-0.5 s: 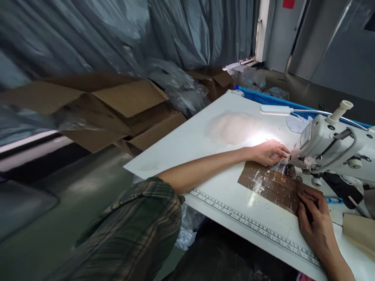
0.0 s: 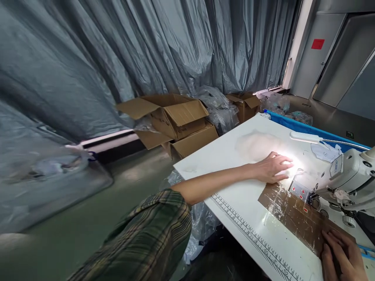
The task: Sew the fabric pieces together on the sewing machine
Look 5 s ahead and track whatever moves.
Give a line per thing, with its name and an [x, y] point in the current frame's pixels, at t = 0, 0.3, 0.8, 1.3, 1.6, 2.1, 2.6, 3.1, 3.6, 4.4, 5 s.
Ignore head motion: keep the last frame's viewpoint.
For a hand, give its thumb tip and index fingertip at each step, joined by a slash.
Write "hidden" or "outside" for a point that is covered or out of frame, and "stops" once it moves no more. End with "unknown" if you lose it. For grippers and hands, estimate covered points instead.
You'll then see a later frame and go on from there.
sheer pale pink fabric piece: hidden hidden [268, 163] [285, 201] [284, 202] [297, 205] [290, 198] [291, 208] [287, 199] [288, 199] [299, 204]
left hand: [287, 176]/[293, 168] [257, 146]/[257, 140] [258, 159]/[258, 160] [286, 183]/[286, 180] [282, 183]/[282, 185] [300, 208]/[297, 204] [297, 177]/[296, 178] [302, 216]/[304, 205] [301, 184]/[296, 183] [305, 174]/[308, 169] [295, 212]/[299, 213]
right hand: [322, 248]/[321, 233] [323, 247]/[322, 232] [324, 245]/[321, 231] [327, 243]/[320, 229] [327, 243]/[321, 230] [312, 248]/[309, 225] [303, 217]/[301, 216] [309, 215]/[309, 216] [309, 217]/[306, 212] [307, 221]/[310, 222] [316, 220]/[306, 207]

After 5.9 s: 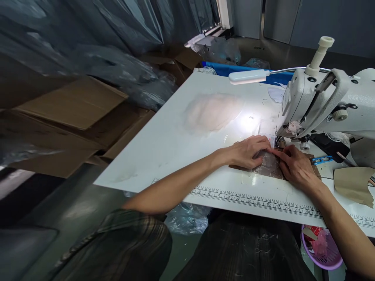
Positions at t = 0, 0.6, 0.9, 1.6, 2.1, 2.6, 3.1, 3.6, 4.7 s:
left hand: [260, 156]/[271, 154] [268, 158]/[263, 164] [268, 161]/[266, 164] [268, 158]/[269, 160] [269, 158]/[268, 162] [269, 159]/[270, 163] [269, 159]/[268, 162] [270, 161]/[271, 160] [271, 158]/[273, 149]
right hand: [281, 160]/[271, 150] [283, 158]/[276, 147] [279, 162]/[268, 155] [281, 160]/[271, 154] [283, 161]/[270, 155] [283, 162]/[270, 156] [286, 163]/[273, 160] [282, 167]/[271, 163] [280, 168]/[270, 161]

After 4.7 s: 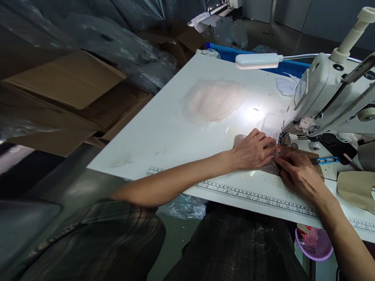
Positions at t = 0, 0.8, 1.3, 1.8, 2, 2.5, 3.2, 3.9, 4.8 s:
sheer pale pink fabric piece: [271, 144] [271, 137] [272, 134] [272, 135] [272, 135] [273, 133] [273, 132] [273, 129] [274, 132]
left hand: [273, 154]/[276, 146] [274, 146]/[277, 142] [274, 147]/[278, 143] [274, 147]/[277, 143] [275, 147]/[277, 143] [277, 147]/[276, 143] [276, 146]/[276, 144] [274, 139]/[274, 140] [274, 146]/[275, 148]
right hand: [283, 166]/[272, 158] [281, 160]/[275, 149] [283, 161]/[276, 150] [284, 161]/[275, 150] [283, 161]/[275, 150] [285, 160]/[276, 150] [285, 157]/[277, 145] [295, 151]/[290, 145] [288, 153]/[277, 146]

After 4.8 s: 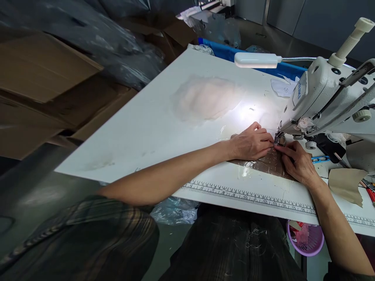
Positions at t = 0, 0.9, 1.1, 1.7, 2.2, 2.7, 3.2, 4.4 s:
sheer pale pink fabric piece: [270, 133] [269, 128] [268, 128] [269, 125] [266, 123] [267, 124] [267, 124] hidden
sheer pale pink fabric piece: hidden hidden hidden hidden hidden hidden [212, 98] [251, 149]
left hand: [270, 146]/[270, 149] [269, 149]/[269, 147] [269, 149]/[269, 146] [271, 149]/[271, 139] [272, 142]/[273, 125] [263, 127]/[270, 121] [212, 108]/[208, 109] [251, 143]/[257, 144]

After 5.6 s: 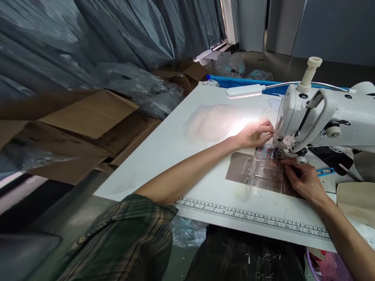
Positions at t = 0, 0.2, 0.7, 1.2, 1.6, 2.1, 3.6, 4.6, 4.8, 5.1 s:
sheer pale pink fabric piece: [258, 165] [258, 170] [258, 174] [254, 170] [256, 160] [265, 156] stops
left hand: [272, 135]/[274, 137] [266, 166]/[270, 165] [269, 165]/[266, 169] [267, 158]/[265, 160] [265, 142]/[267, 143] [264, 161]/[260, 164] [268, 173]/[267, 174] stops
right hand: [286, 165]/[279, 162] [284, 167]/[276, 165] [270, 176]/[270, 170] [265, 174]/[269, 181] [271, 168]/[269, 168] [284, 167]/[276, 167] [284, 173]/[272, 164] [281, 172]/[271, 163] [284, 173]/[272, 164] [284, 174]/[271, 165]

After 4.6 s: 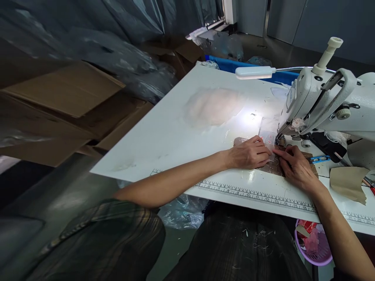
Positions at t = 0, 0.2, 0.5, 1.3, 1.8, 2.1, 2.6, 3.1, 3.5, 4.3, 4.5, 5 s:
sheer pale pink fabric piece: [268, 144] [269, 144] [268, 144] [268, 146] [268, 144] [267, 145] [269, 142] [269, 137] stops
left hand: [270, 159]/[266, 161] [270, 158]/[268, 161] [269, 157]/[266, 160] [270, 159]/[266, 159] [268, 163]/[272, 148] [267, 164]/[271, 148] [272, 155]/[270, 147] [271, 149]/[274, 142] [271, 148]/[274, 144] [268, 156]/[271, 158] [267, 157]/[271, 157] [265, 160]/[270, 158]
right hand: [282, 158]/[272, 150] [284, 159]/[273, 150] [284, 160]/[272, 152] [281, 164]/[270, 156] [280, 164]/[270, 158] [280, 164]/[269, 158] [280, 164]/[270, 158] [281, 159]/[271, 152] stops

